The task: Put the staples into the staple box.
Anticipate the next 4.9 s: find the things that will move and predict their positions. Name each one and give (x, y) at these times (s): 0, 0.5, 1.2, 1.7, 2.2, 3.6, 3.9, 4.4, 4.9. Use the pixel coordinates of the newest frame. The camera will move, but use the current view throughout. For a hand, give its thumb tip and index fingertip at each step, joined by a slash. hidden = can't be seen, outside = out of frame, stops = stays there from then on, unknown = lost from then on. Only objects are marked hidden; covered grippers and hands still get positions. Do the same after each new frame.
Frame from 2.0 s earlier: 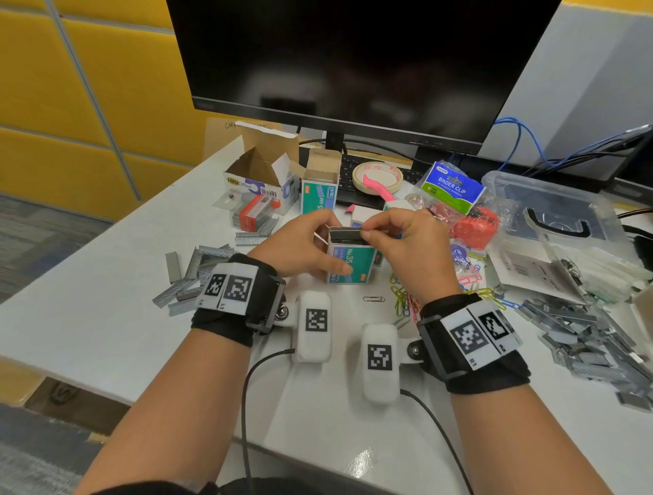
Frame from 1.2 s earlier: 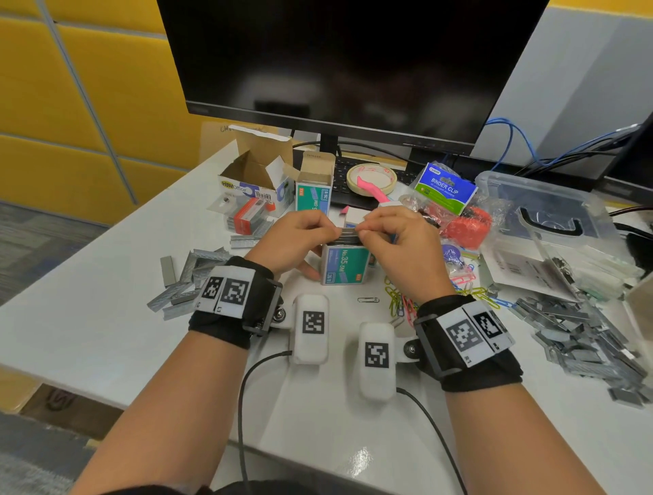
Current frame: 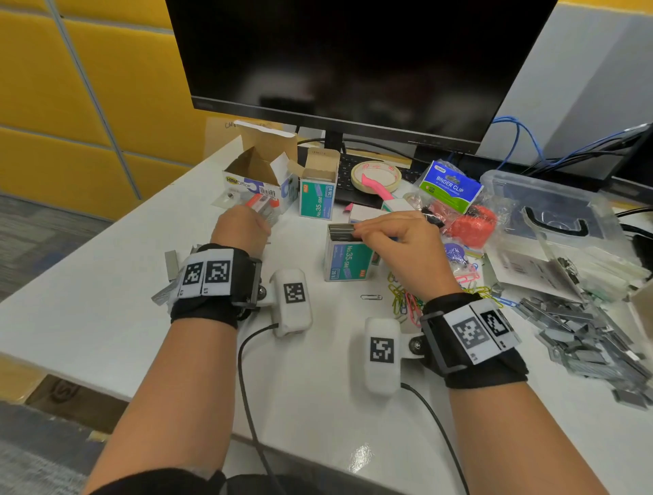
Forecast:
staple strip: hidden hidden (364, 205) (366, 207) (368, 201) (358, 211) (351, 211) stops
staple strip: hidden hidden (281, 231) (281, 231) (292, 225) (336, 211) (344, 213) (350, 212) (351, 212)
left hand: (257, 230)/(258, 224) (292, 214)/(287, 212) (287, 183)/(292, 187) (272, 226)/(270, 225) (290, 218)/(286, 219) (351, 217)/(343, 179) (356, 221)/(346, 171) (350, 215)/(349, 194) (342, 209)/(341, 196)
right hand: (366, 227)/(351, 227) (366, 224)/(351, 227) (367, 211)/(361, 206) (368, 212)/(362, 206) (375, 208)/(365, 196) (374, 209)/(371, 186) (366, 213)/(362, 196) (364, 213)/(362, 202) (371, 210)/(366, 192)

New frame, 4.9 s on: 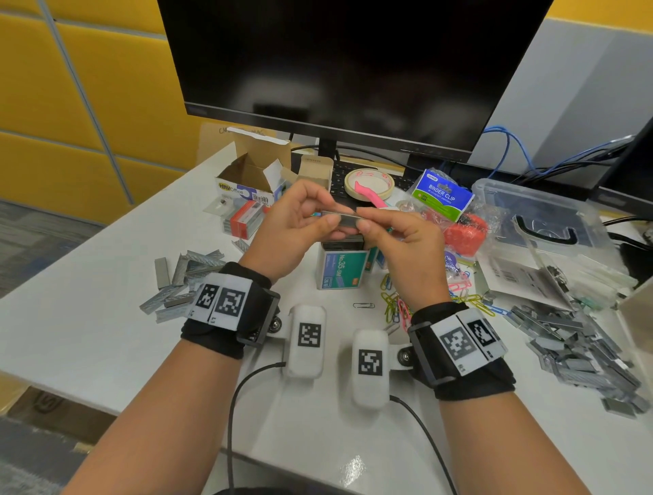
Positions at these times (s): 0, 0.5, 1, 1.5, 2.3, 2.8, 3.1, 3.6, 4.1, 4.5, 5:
staple strip: (345, 218) (349, 217) (342, 236) (344, 238) (334, 238) hidden hidden hidden hidden hidden hidden
staple strip: (343, 220) (347, 219) (341, 238) (343, 240) hidden hidden hidden hidden hidden hidden hidden
staple strip: (241, 246) (241, 246) (241, 246) (241, 246) hidden hidden hidden (288, 200) (332, 228) (334, 220) (336, 221)
small pile of staple strips: (182, 283) (182, 283) (182, 283) (182, 283) (182, 283) (182, 283) (182, 283) (182, 283) (182, 283) (203, 295) (266, 283)
left hand: (335, 217)/(334, 204) (320, 203)/(322, 179) (327, 223)/(334, 215) (337, 234)/(337, 225) (294, 199)/(299, 202) (265, 259)/(268, 244) (255, 241)/(268, 237) (275, 179)/(285, 174) (305, 200)/(314, 193) (228, 246)/(198, 224) (286, 267)/(269, 264)
right hand: (363, 219)/(359, 201) (372, 219)/(368, 206) (363, 234)/(354, 223) (362, 235)/(355, 232) (356, 227)/(344, 240) (357, 227)/(344, 241) (357, 225)/(343, 238) (361, 219)/(348, 216) (344, 235)/(340, 223) (353, 227)/(344, 209) (356, 227)/(348, 208)

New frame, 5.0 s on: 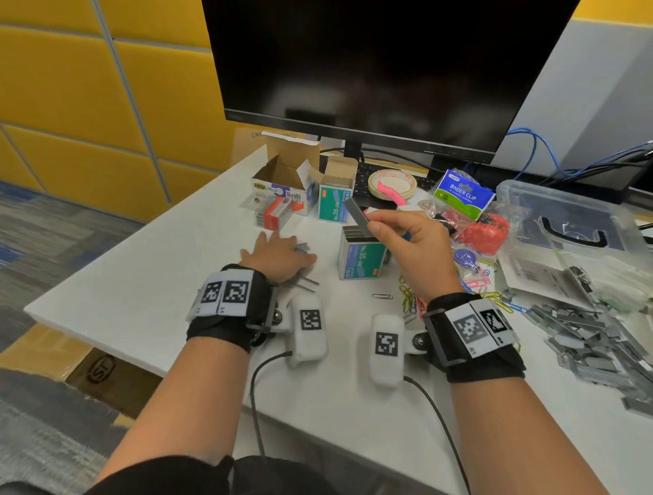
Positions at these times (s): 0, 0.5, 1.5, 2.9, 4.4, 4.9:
staple strip: (358, 214) (363, 215) (378, 213) (369, 218) (360, 230) (361, 232)
staple strip: hidden (300, 245) (360, 208) (366, 220) (359, 231) (360, 234)
small pile of staple strips: (294, 267) (304, 256) stops
left hand: (311, 259)/(295, 257) (289, 241)/(291, 229) (356, 196)/(361, 195) (359, 223)/(367, 206) (359, 236)/(368, 208) (355, 237)/(361, 205)
right hand: (377, 222)/(369, 203) (382, 219)/(371, 206) (399, 210)/(385, 207) (388, 213)/(383, 212) (381, 233)/(374, 221) (387, 236)/(369, 235)

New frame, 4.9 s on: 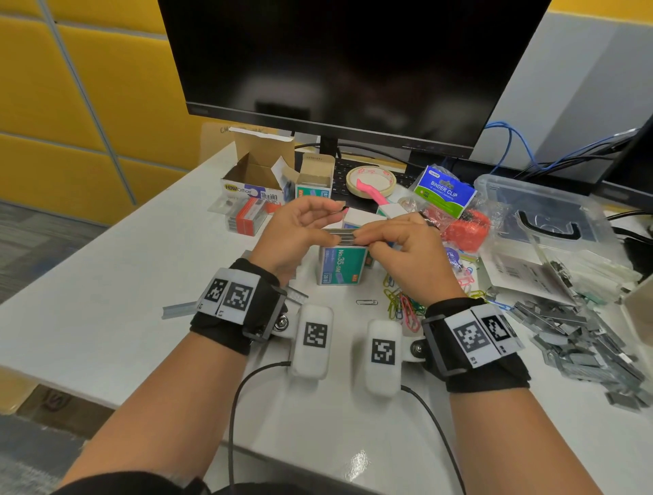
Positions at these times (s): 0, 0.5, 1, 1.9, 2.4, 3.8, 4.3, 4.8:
staple strip: hidden (285, 251) (291, 251) (348, 236) (340, 236) (339, 221) (334, 224) (338, 229)
staple strip: hidden hidden hidden hidden hidden (316, 224) (330, 226) (335, 229)
left hand: (336, 241)/(341, 207) (304, 208)/(306, 198) (292, 253)/(289, 242) (350, 234)/(351, 225) (270, 247)/(248, 242) (310, 185)/(322, 218) (320, 204)/(337, 211) (327, 210)/(344, 185)
right hand: (370, 239)/(350, 238) (357, 248)/(338, 228) (359, 248)/(338, 226) (353, 223)/(336, 230) (359, 223)/(346, 240) (352, 231)/(346, 207) stops

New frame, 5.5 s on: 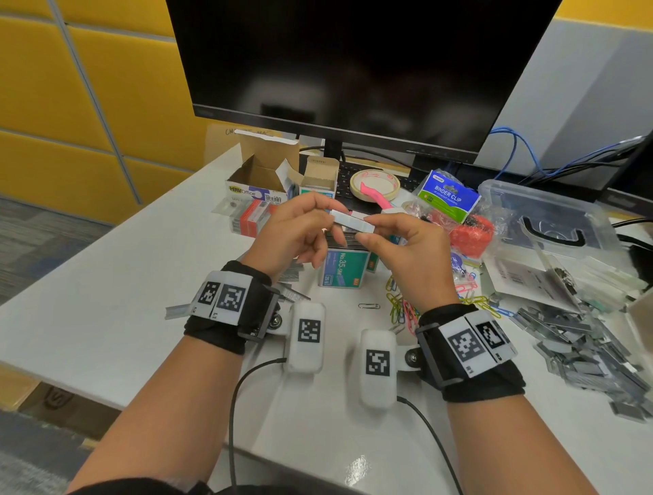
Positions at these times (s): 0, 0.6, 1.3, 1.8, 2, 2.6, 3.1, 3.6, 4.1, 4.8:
teal staple box with white flaps: (344, 265) (344, 265) (344, 265) (344, 265) (344, 265) (344, 265) (343, 265) (343, 265) (344, 264) (361, 256)
staple strip: (352, 221) (354, 220) (354, 224) (353, 240) (349, 240) (345, 240) (344, 240) hidden hidden hidden
staple strip: (350, 221) (352, 220) (352, 225) (344, 236) (344, 237) (344, 238) (343, 238) hidden hidden hidden
left hand: (337, 213)/(347, 211) (335, 211)/(340, 211) (324, 200)/(328, 204) (332, 238)/(335, 232) (325, 234)/(334, 232) (330, 236)/(335, 232) (329, 233)/(333, 222) (323, 223)/(331, 233) (346, 250)/(338, 234) (344, 254)/(350, 220)
right hand: (362, 232)/(363, 215) (368, 224)/(366, 203) (375, 226)/(371, 213) (377, 232)/(366, 223) (372, 235)/(362, 225) (361, 242)/(356, 236) (359, 244)/(352, 241) (398, 222)/(395, 183) (379, 229)/(367, 209) (361, 251)/(361, 228)

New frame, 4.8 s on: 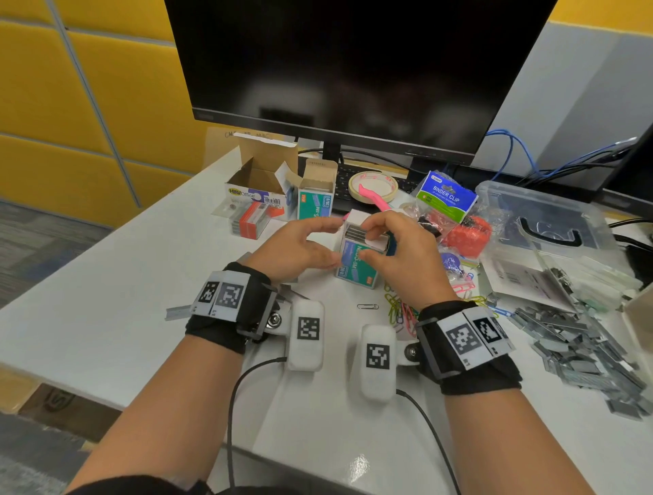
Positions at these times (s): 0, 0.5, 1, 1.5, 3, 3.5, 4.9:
teal staple box with white flaps: (359, 257) (370, 246) (370, 243) (371, 243) (375, 250) (375, 250) (370, 253)
teal staple box with brown flaps: (316, 196) (318, 200) (320, 200) (326, 212) (336, 249) stops
staple strip: hidden hidden hidden hidden (289, 264) (292, 264) (334, 206)
left hand: (343, 255)/(348, 221) (319, 221)/(311, 186) (317, 210)/(312, 204) (305, 191)/(309, 187) (282, 261)/(279, 251) (291, 264)/(282, 259) (337, 213)/(335, 197)
right hand: (360, 252)/(359, 229) (371, 237)/(371, 230) (371, 236)/(371, 231) (370, 238)/(372, 232) (390, 245)/(366, 220) (388, 244)/(366, 222) (348, 207)/(344, 195)

